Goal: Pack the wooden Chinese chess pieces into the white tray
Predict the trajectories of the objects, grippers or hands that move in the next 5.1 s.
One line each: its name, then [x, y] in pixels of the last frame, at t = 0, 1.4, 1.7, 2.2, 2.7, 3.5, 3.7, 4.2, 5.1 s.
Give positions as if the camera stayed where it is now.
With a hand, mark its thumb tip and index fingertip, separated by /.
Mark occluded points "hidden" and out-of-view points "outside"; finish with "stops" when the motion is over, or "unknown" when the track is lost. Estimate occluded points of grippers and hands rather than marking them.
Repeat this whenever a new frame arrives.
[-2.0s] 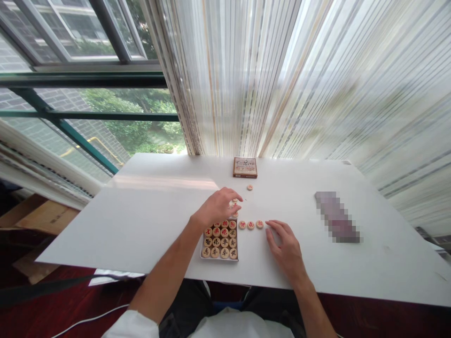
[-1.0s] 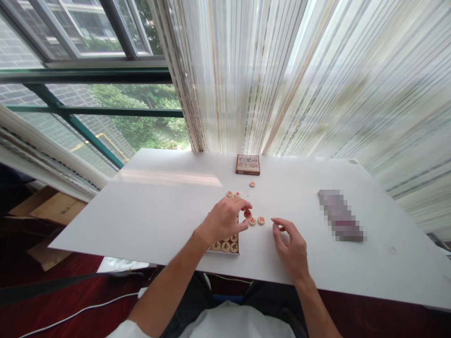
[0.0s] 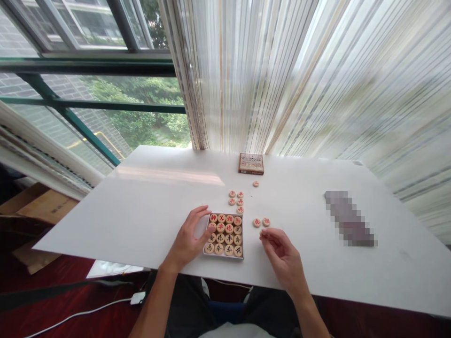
round wooden chess piece with red character: [263, 236] [247, 230] [251, 229] [251, 228] [250, 229] [234, 237] stops
left hand: [212, 225]/[211, 212] [224, 233]/[227, 219] [237, 238]/[242, 221] [222, 232]/[222, 212] [218, 230]/[220, 213] [228, 244]/[231, 233] stops
right hand: [265, 240]/[263, 233] [249, 236]/[245, 230] [253, 235]/[248, 227] [252, 235]/[249, 223] [252, 236]/[250, 229] [237, 238]/[239, 236] [236, 239]/[237, 238] [240, 240]/[237, 237] [239, 242]/[236, 236]

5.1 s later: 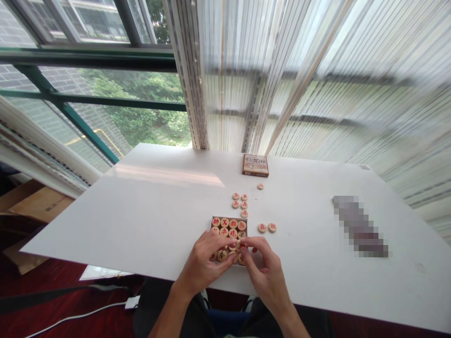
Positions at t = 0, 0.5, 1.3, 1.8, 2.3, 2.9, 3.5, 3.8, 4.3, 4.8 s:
round wooden chess piece with red character: [237, 244] [250, 237] [248, 240] [242, 246] [238, 246] [252, 236] [241, 235] stops
left hand: [233, 253]/[236, 242] [232, 253]/[236, 246] [232, 252]/[235, 243] [236, 253]/[238, 241] [233, 251]/[236, 246] [233, 244]/[239, 235] stops
right hand: [244, 250]/[240, 242] [250, 244]/[251, 234] [247, 247]/[248, 235] [245, 248]/[239, 240] [241, 253]/[236, 244] [249, 243]/[253, 232] [244, 242]/[239, 238] [245, 243]/[241, 234] [244, 244]/[239, 224] [248, 245]/[240, 234]

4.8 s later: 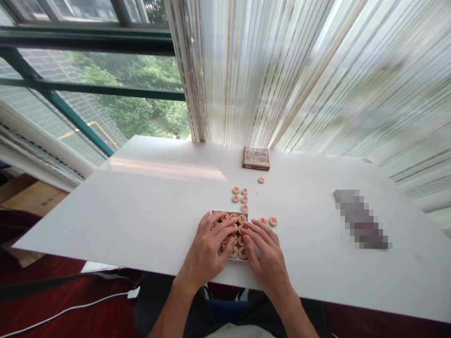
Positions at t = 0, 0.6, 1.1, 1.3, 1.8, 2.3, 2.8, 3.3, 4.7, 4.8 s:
round wooden chess piece with red character: [263, 221] [263, 221] [263, 221] [263, 221] [263, 221] [263, 221] [263, 220] [252, 233] [211, 221] [210, 221]
left hand: [231, 239]/[239, 230] [227, 236]/[234, 223] [224, 233]/[219, 206] [223, 231]/[221, 206] [221, 231]/[220, 207] [216, 230]/[220, 211] [216, 229]/[221, 212] [220, 235]/[224, 225] [210, 228]/[206, 219] [212, 228]/[206, 219]
right hand: [248, 239]/[240, 228] [257, 237]/[249, 229] [275, 233]/[272, 220] [272, 232]/[269, 219] [272, 233]/[270, 219] [268, 226]/[268, 211] [263, 223]/[263, 218] [254, 240]/[252, 230] [253, 242]/[249, 237] [253, 242]/[248, 237]

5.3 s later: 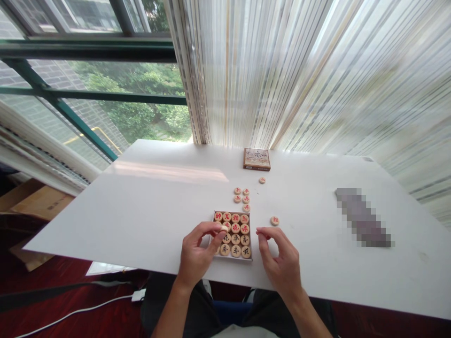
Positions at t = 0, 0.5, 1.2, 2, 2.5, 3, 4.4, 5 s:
round wooden chess piece with red character: [225, 228] [244, 241] [261, 218] stops
round wooden chess piece with red character: [274, 221] [274, 221] [266, 223] [257, 226] [222, 241] [223, 243] [206, 229] [211, 234]
left hand: [222, 234]/[221, 228] [240, 248]/[247, 240] [215, 228]/[216, 219] [215, 234]/[217, 227] [218, 242]/[219, 238] [222, 247]/[223, 238] [211, 233]/[203, 225] [213, 239]/[209, 234]
right hand: [262, 238]/[258, 233] [251, 248]/[245, 241] [261, 218]/[261, 218] [260, 233]/[258, 221] [225, 250]/[218, 242] [230, 250]/[223, 240] [247, 242]/[241, 233] [251, 237]/[246, 231]

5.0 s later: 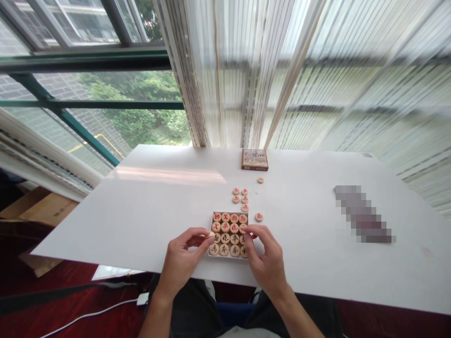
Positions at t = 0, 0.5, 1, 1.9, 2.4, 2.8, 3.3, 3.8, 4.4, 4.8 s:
round wooden chess piece with red character: [259, 217] [259, 217] [259, 217] [259, 217] [259, 217] [259, 217] [259, 217] [259, 218] [232, 247] [237, 244]
round wooden chess piece with red character: [210, 235] [214, 236] [215, 236] [216, 237] [216, 237] [216, 236] [215, 236] [234, 239] stops
left hand: [212, 240]/[209, 235] [219, 239]/[219, 235] [218, 240]/[216, 232] [215, 240]/[218, 236] [214, 241]/[220, 236] [214, 240]/[217, 235] [215, 239]/[218, 236] [211, 239]/[212, 241] [230, 250]/[230, 244] [231, 245]/[234, 238]
right hand: [249, 236]/[243, 230] [251, 234]/[245, 229] [250, 234]/[245, 229] [251, 234]/[247, 228] [251, 233]/[246, 228] [263, 223]/[261, 214] [260, 223]/[256, 213] [262, 224]/[261, 212] [238, 259]/[232, 248] [241, 253]/[238, 240]

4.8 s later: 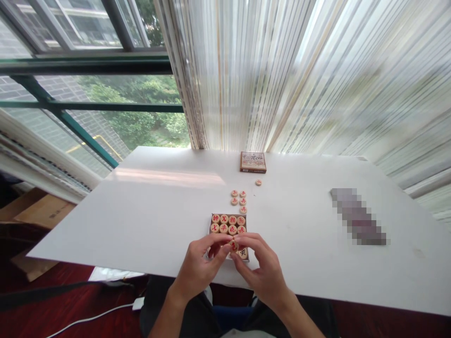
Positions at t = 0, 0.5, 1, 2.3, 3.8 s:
round wooden chess piece with red character: [234, 245] [253, 234] [268, 217] [253, 197] hidden
white square tray of chess pieces: [228, 236] [228, 237] [240, 241] [247, 239] [247, 239]
left hand: [228, 246]/[231, 240] [217, 262]/[212, 212] [232, 267]/[230, 217] [255, 199]/[252, 198] [255, 242]/[250, 220]
right hand: [238, 255]/[235, 242] [255, 240]/[253, 228] [269, 223]/[269, 213] [255, 203]/[254, 195] [270, 188]/[272, 186]

